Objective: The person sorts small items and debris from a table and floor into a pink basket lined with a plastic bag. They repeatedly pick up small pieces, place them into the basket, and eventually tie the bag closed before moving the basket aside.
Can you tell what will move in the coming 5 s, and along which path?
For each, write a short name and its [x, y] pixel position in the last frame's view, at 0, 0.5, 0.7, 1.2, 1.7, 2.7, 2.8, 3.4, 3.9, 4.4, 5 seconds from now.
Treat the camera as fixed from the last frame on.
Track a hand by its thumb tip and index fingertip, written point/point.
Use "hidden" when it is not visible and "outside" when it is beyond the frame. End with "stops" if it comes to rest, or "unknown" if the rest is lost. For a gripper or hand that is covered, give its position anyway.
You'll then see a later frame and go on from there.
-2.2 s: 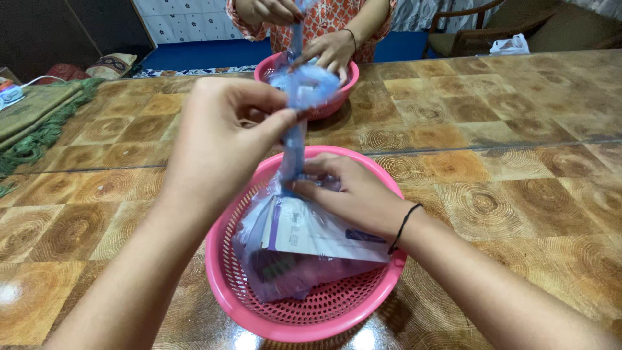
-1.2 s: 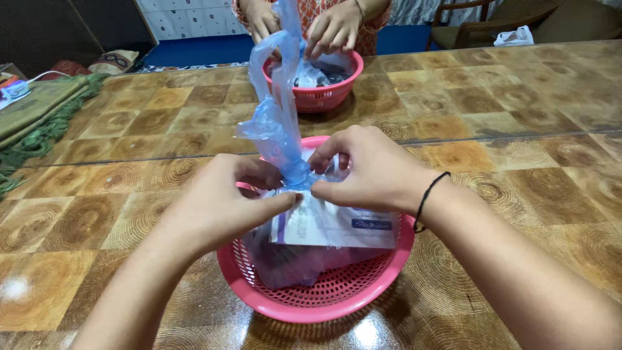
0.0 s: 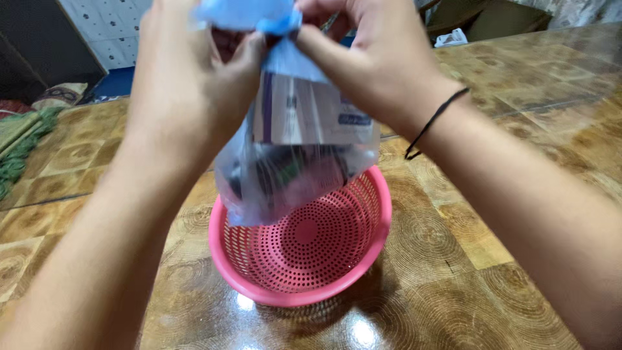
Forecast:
blue plastic bag filled with small items: [294, 131] [427, 93] [503, 94] [526, 143] [499, 170] [488, 173] [501, 177] [528, 164] stops
pink perforated plastic basket: [301, 228] [301, 228] [301, 228] [301, 228] [301, 228] [301, 228] [301, 228] [299, 210] [303, 213] [307, 249] outside
left hand: [263, 38]/[256, 29] outside outside [529, 86]/[526, 73] [498, 131]/[489, 130] [494, 174]/[450, 159] [472, 167]/[443, 152] [243, 191]/[223, 179] [225, 208]/[219, 217] [229, 254]/[211, 257] outside
right hand: [294, 28]/[296, 21] outside/[504, 0] outside [571, 84]/[563, 80] [544, 129]/[541, 104] [521, 139]/[508, 111] [504, 138]/[494, 109] [368, 156]/[376, 130] [372, 165]/[377, 155] [414, 197]/[411, 182] outside

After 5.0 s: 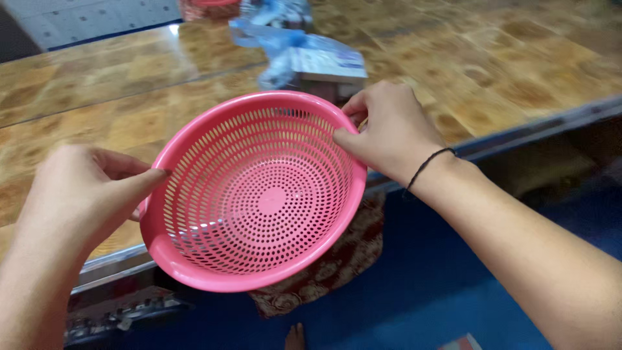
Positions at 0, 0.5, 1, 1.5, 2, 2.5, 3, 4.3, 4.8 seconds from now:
pink perforated plastic basket: [255, 192] [388, 141] [441, 63] [445, 48] [439, 47] [448, 42] [439, 39] stops
left hand: [157, 175]/[144, 178] [304, 108]/[292, 112] [374, 44]/[360, 46] [382, 33]/[370, 37] [381, 38]/[368, 46] [387, 30]/[362, 35] [431, 26]/outside [238, 230]/[173, 180] [57, 314]/outside
right hand: [334, 131]/[344, 113] [476, 111]/[481, 98] [519, 43]/[527, 40] [508, 26]/[516, 19] [492, 22]/[494, 15] [486, 16]/outside [448, 14]/outside [245, 200]/[255, 136] [73, 276]/[75, 203]

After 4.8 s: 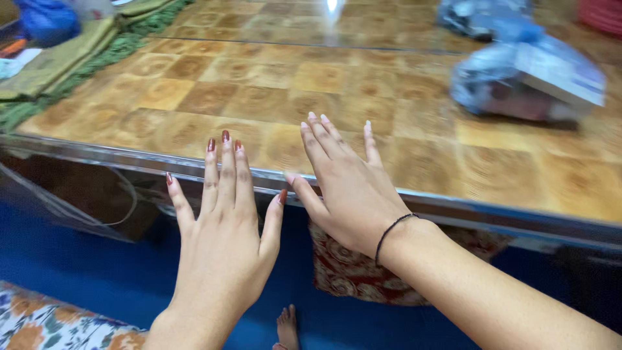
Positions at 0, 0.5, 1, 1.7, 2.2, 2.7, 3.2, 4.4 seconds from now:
left hand: [278, 201]/[231, 144] [183, 116]/[152, 76] [269, 97]/[256, 55] [618, 325]/outside outside outside outside outside
right hand: [291, 179]/[308, 124] [194, 107]/[202, 71] [284, 96]/[305, 62] outside outside outside outside outside

